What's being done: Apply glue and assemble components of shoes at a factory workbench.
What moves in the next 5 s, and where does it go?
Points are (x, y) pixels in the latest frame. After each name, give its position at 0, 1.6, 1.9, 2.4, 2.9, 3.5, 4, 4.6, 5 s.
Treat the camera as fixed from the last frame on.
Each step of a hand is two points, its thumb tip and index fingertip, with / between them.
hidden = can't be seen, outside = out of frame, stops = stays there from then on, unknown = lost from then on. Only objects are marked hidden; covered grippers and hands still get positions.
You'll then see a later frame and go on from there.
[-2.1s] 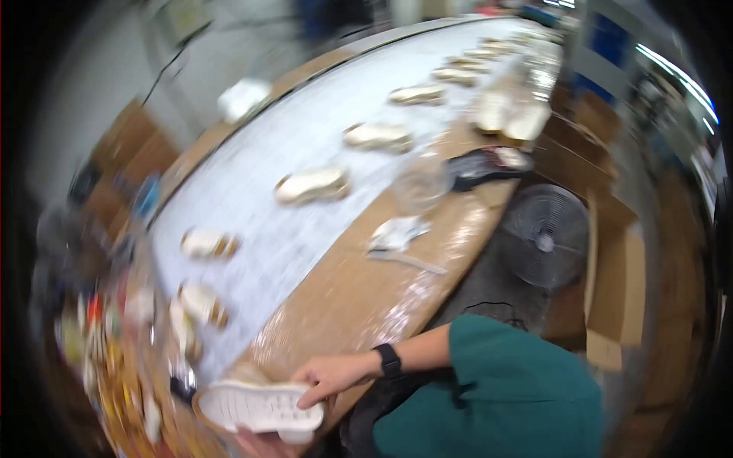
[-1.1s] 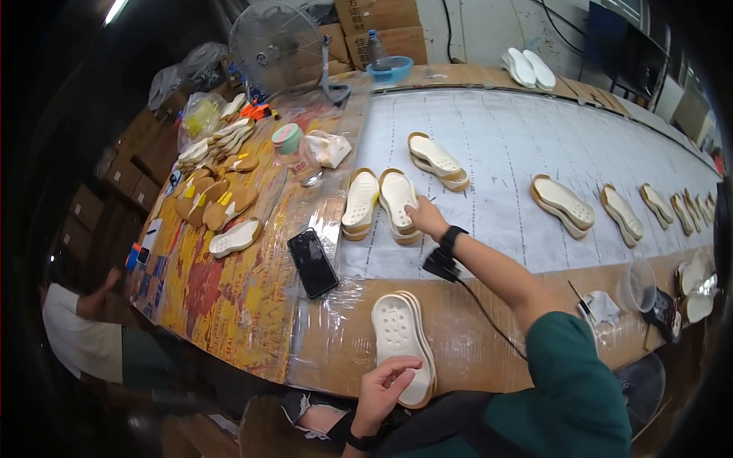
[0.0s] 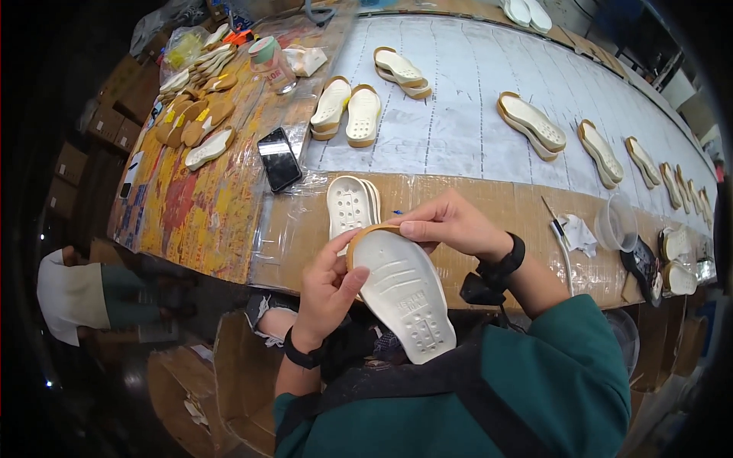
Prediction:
white and tan shoe sole: (402, 292) (428, 294) (431, 314) (401, 346) (403, 326) (399, 302) (451, 261) hidden hidden
thin clear pen with blue tip: (403, 214) (452, 276) (437, 302) (431, 333) (466, 292) (524, 276) hidden hidden hidden
left hand: (351, 259)/(359, 233) (372, 275)/(383, 245) (391, 286)/(384, 266) (384, 304)/(376, 315) (373, 263)/(378, 277) (329, 251)/(333, 242) (357, 259)/(357, 243) (432, 290)/(434, 279) (375, 278)/(382, 269)
right hand: (407, 225)/(390, 226) (425, 307)/(406, 265) (413, 321)/(403, 286) (413, 360)/(394, 328) (447, 300)/(425, 261) (483, 288)/(471, 265) (492, 281)/(488, 233) (715, 275)/(714, 260) (417, 130)/(407, 139)

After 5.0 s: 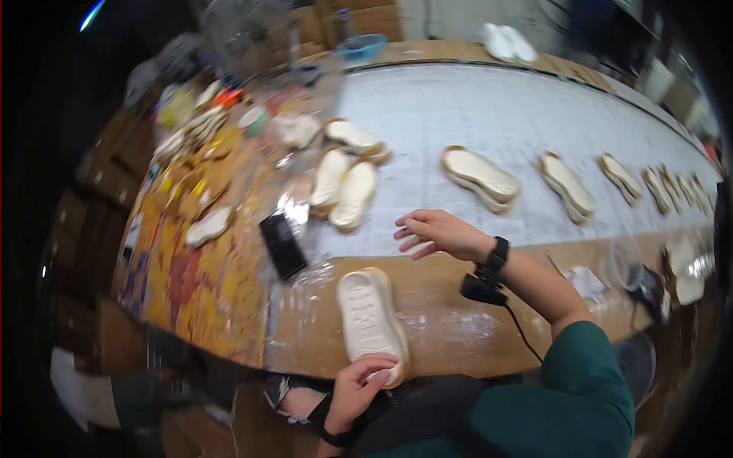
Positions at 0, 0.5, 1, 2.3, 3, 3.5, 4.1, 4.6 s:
white and tan shoe sole: (355, 195) (357, 223) (411, 378) (456, 385) (456, 385) (459, 396) (481, 367) (479, 361)
thin clear pen with blue tip: hidden hidden (451, 316) (512, 315) (540, 342) (501, 396) (578, 331) hidden
left hand: (384, 371)/(390, 362) (367, 363)/(367, 343) (368, 339)/(357, 308) (402, 360)/(410, 322) (395, 354)/(398, 319) (415, 364)/(412, 329) (467, 370)/(442, 322) (467, 355)/(456, 319)
right hand: (409, 219)/(400, 225) (376, 225)/(379, 227) (411, 329)/(402, 304) (478, 314)/(445, 317) (534, 332)/(514, 307) (470, 386)/(468, 380) (584, 313)/(588, 310) (581, 287)/(585, 289)

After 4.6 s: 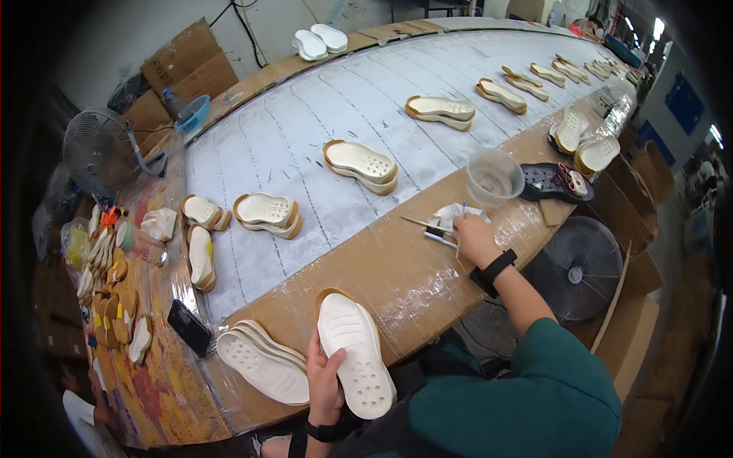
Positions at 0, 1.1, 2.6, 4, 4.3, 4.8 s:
white and tan shoe sole: (355, 353) (358, 352) (355, 359) (653, 150) hidden hidden
thin clear pen with blue tip: hidden (490, 309) (488, 273) hidden hidden hidden
thin wooden glue brush: (428, 226) (440, 264) (441, 227) (449, 236) stops
left hand: (345, 351)/(325, 323) (343, 344)/(340, 318) (342, 353)/(330, 326) (337, 368)/(333, 343) (334, 370)/(335, 355) (269, 386)/(272, 375)
right hand: (455, 230)/(461, 230) (454, 271)/(464, 261) (458, 228)/(462, 222) (657, 192)/(641, 170) (580, 145)/(565, 141) (277, 266)/(269, 255)

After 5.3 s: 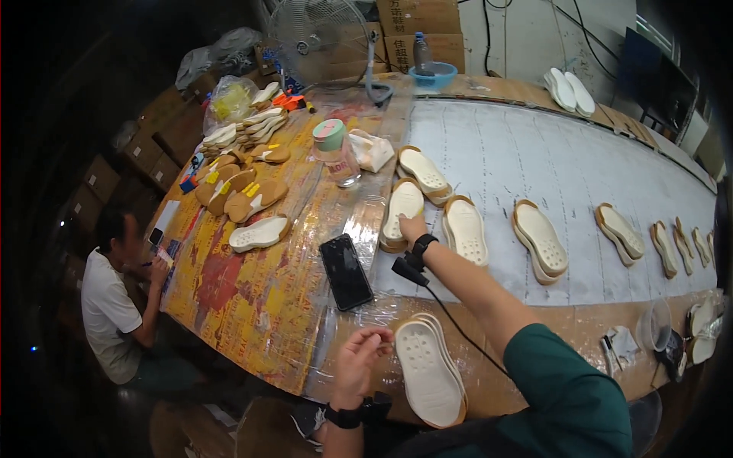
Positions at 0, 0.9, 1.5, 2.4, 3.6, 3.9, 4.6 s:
white and tan shoe sole: (403, 210) (397, 242) (476, 422) (503, 388) (445, 356) stops
white and tan shoe sole: (465, 229) (465, 229) (465, 229) (465, 229) (448, 377) (459, 401) (489, 355)
thin clear pen with blue tip: hidden hidden (524, 357) hidden (542, 375) hidden hidden
left hand: (374, 337)/(381, 330) (386, 370)/(380, 351) (432, 384)/(423, 354) (435, 405)/(428, 376) (452, 390)/(399, 343) (463, 406)/(455, 366) (461, 387)/(494, 365)
right hand: (397, 213)/(406, 213) (421, 265)/(410, 250) (486, 360)/(480, 341) (538, 376)/(529, 332) (511, 401)/(509, 346) (509, 388)/(495, 375) (548, 406)/(517, 402)

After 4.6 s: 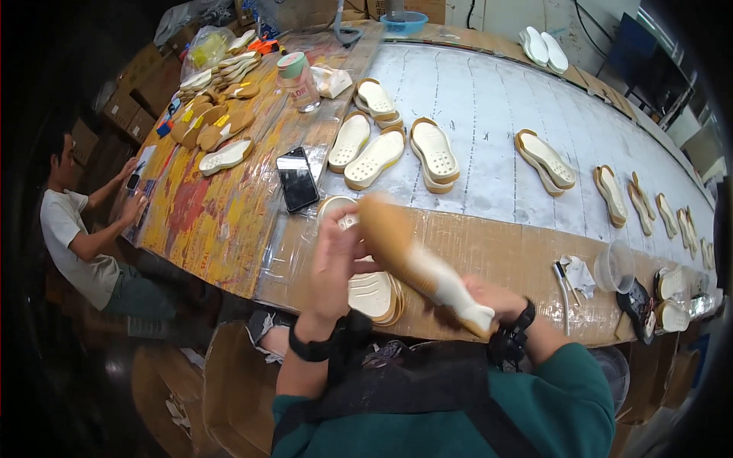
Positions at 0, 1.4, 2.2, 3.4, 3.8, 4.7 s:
white and tan shoe sole: (364, 281) (333, 279) (348, 336) hidden hidden hidden
white and tan shoe sole: (421, 266) (305, 292) (314, 344) hidden hidden hidden
stack of white and tan shoe soles: (384, 300) (361, 280) (387, 313) (217, 109) stops
white and tan shoe sole: (434, 151) (434, 151) (434, 151) (434, 151) (405, 171) (407, 306)
left hand: (335, 231)/(379, 229) (298, 290)/(313, 271) (325, 286)/(331, 267) (310, 276)/(316, 269) (363, 258)/(354, 240) (325, 243)/(328, 224)
right hand: (449, 293)/(423, 290) (381, 257)/(367, 246) (410, 333)/(405, 283) (363, 168)/(357, 163) (435, 208)/(435, 187) (426, 319)/(406, 293)

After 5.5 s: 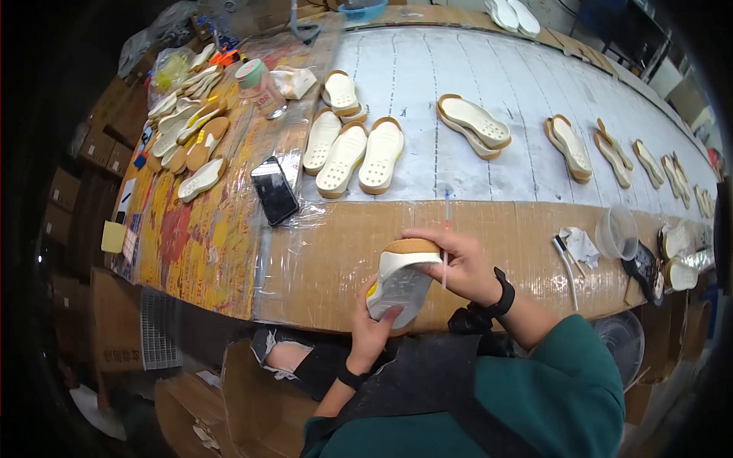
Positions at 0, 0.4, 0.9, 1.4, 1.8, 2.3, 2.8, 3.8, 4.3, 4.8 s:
white and tan shoe sole: (403, 281) (387, 265) (400, 258) stops
white and tan shoe sole: (381, 155) (381, 155) (369, 180) (400, 324) (378, 286) (375, 358) (379, 335) (465, 273) (457, 312) hidden
thin clear pen with blue tip: (446, 240) (434, 245) (419, 250) (404, 255) (420, 290) (445, 346) (466, 338) (528, 246) hidden hidden
left hand: (401, 308)/(381, 280) (398, 303)/(375, 281) (340, 266)/(320, 245) (359, 285)/(369, 256) (327, 258)/(319, 227) (348, 290)/(347, 289) (322, 266)/(323, 258) (399, 283)/(351, 241) (431, 301)/(432, 280) (441, 296)/(444, 266)
right hand: (415, 268)/(407, 233) (391, 194)/(391, 190) (377, 136)/(376, 143) (410, 266)/(414, 286) (427, 304)/(413, 295) (430, 361)/(419, 338) (454, 332)/(439, 310) (492, 280)/(491, 230) (476, 298)/(459, 264) (706, 334)/(705, 315)

